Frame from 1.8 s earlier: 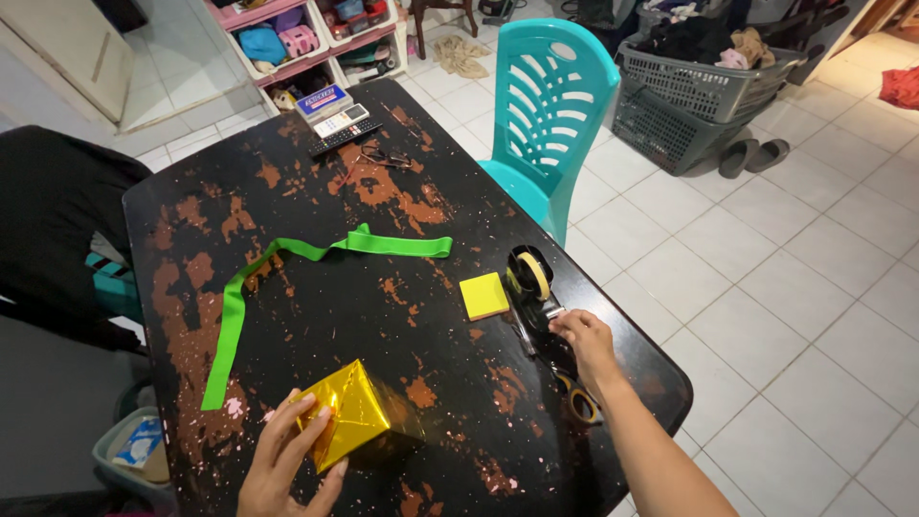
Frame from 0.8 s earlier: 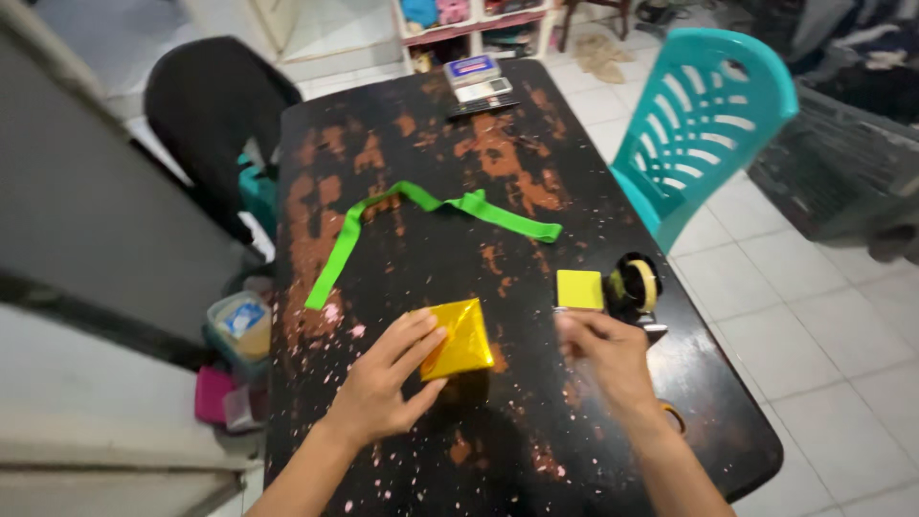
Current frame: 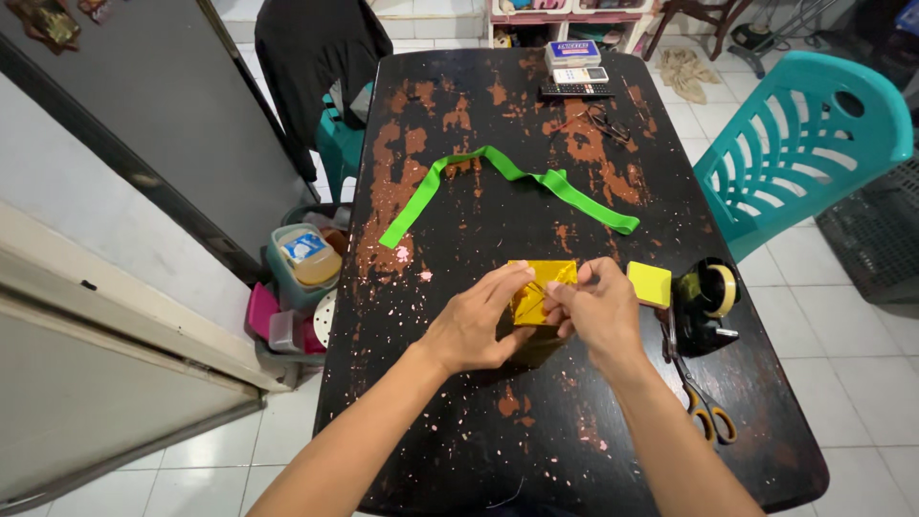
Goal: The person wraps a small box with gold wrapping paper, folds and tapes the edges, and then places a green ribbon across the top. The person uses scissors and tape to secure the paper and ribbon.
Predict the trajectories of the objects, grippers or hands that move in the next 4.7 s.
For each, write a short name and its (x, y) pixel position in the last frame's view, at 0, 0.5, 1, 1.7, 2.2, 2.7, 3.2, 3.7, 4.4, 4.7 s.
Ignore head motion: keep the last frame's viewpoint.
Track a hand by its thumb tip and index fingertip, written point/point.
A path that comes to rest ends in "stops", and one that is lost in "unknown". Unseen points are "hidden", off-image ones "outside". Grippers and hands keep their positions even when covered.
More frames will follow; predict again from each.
gold wrapped box: (540, 306) (542, 308) (545, 306) (541, 298) (539, 297) (475, 380) (514, 360) (523, 351) (518, 317) (524, 315)
left hand: (523, 331)/(529, 274) (523, 335)/(531, 279) (524, 331)/(541, 281) (526, 284)/(528, 258) (539, 279)/(499, 249) (420, 333)/(403, 320) (441, 316)/(431, 318) (533, 369)/(509, 322) (505, 347)/(485, 287) (501, 341)/(477, 291)
right hand: (554, 283)/(578, 277) (549, 279)/(576, 279) (547, 293)/(579, 308) (543, 319)/(538, 288) (551, 303)/(557, 255) (517, 361)/(531, 344) (582, 350)/(593, 341) (509, 380)/(517, 329) (569, 342)/(578, 292) (632, 248)/(644, 225)

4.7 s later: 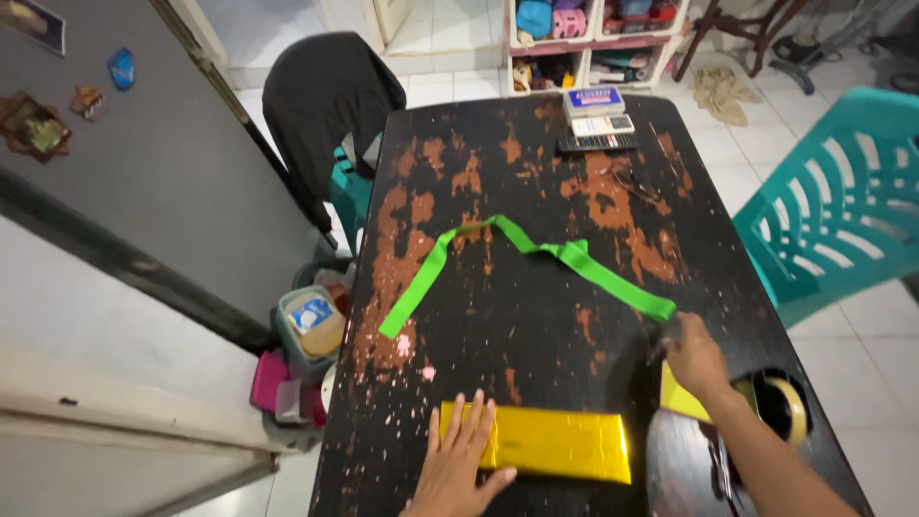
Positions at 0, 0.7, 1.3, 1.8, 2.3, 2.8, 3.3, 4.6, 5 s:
green ribbon: (517, 236) (548, 276) (417, 426) (506, 430) (520, 433) (530, 430) (530, 437) (416, 432) (383, 418)
left hand: (511, 473)/(483, 405) (509, 366)/(556, 375) (438, 381)/(439, 371) (355, 391)/(361, 380) (408, 460)/(412, 405) (461, 480)/(443, 392) (465, 487)/(436, 399) (444, 443)/(433, 447) (285, 412)/(281, 409)
right hand: (667, 341)/(680, 313) (560, 395)/(562, 386) outside (681, 480)/(690, 491) (615, 490)/(618, 405) (592, 488)/(620, 401) (590, 490)/(618, 417) (648, 437)/(652, 443) (787, 427)/(791, 422)

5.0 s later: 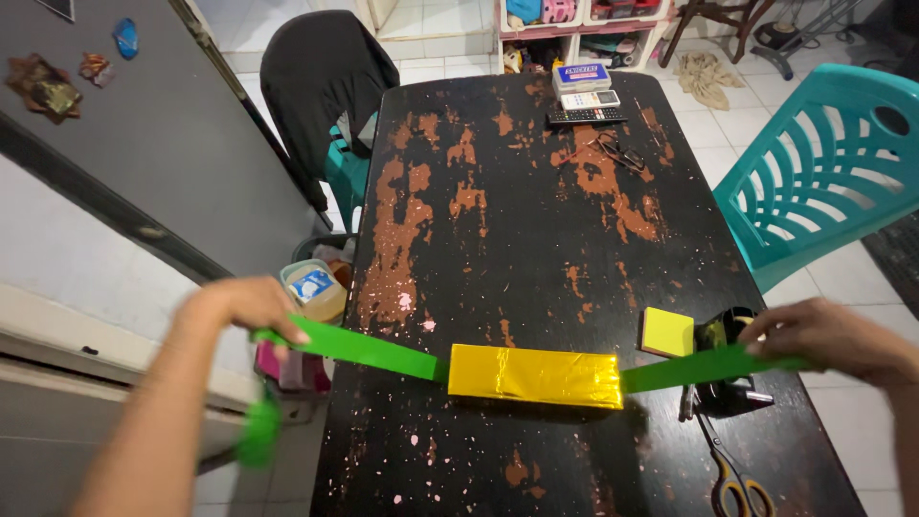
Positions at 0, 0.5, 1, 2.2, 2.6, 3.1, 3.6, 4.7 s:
green ribbon: (388, 356) (696, 347) (484, 322) (474, 334) (488, 340) (497, 323) (554, 321) (523, 349)
left hand: (300, 341)/(295, 341) (450, 246)/(450, 231) (547, 249)/(541, 228) (514, 212)/(537, 194) (542, 227)/(549, 222) (558, 224)/(564, 225) (521, 246)/(502, 228) (504, 286)/(517, 293)
right hand: (753, 350)/(757, 348) (760, 273)/(771, 267) (676, 243)/(675, 226) (516, 246)/(550, 201) (566, 228)/(579, 203) (552, 321)/(535, 308) (555, 304)/(553, 315) (531, 413)/(519, 386)

